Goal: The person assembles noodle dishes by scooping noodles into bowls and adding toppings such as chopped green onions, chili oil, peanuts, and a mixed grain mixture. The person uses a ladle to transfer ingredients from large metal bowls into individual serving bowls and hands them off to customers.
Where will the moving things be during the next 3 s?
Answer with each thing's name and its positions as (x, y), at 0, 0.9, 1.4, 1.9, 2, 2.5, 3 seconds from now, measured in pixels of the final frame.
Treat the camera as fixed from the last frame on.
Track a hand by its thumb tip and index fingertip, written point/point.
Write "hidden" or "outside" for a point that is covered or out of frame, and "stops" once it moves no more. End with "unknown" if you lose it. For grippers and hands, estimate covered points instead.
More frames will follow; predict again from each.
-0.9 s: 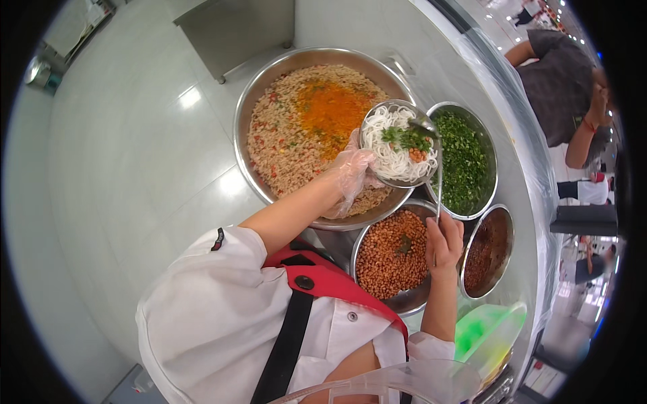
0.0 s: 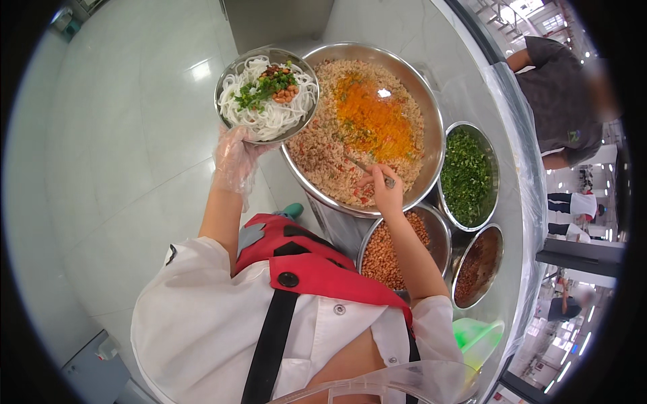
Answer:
small steel bowl of noodles: (267, 96) (344, 99) (399, 98) (481, 80) (499, 77) (540, 83) (582, 77)
long-handled metal ladle: (356, 163) (412, 117) (435, 124) (461, 192) (440, 198) (417, 203) (417, 201)
left hand: (252, 130)/(244, 105) (328, 129)/(315, 102) (368, 120)/(362, 98) (439, 77)/(441, 75) (462, 69)/(463, 70) (516, 65)/(514, 66) (492, 166)/(492, 171)
right hand: (375, 167)/(367, 168) (440, 154)/(433, 149) (426, 193)/(425, 172) (480, 223)/(472, 218) (452, 220)/(446, 216) (404, 226)/(409, 221) (410, 226)/(407, 221)

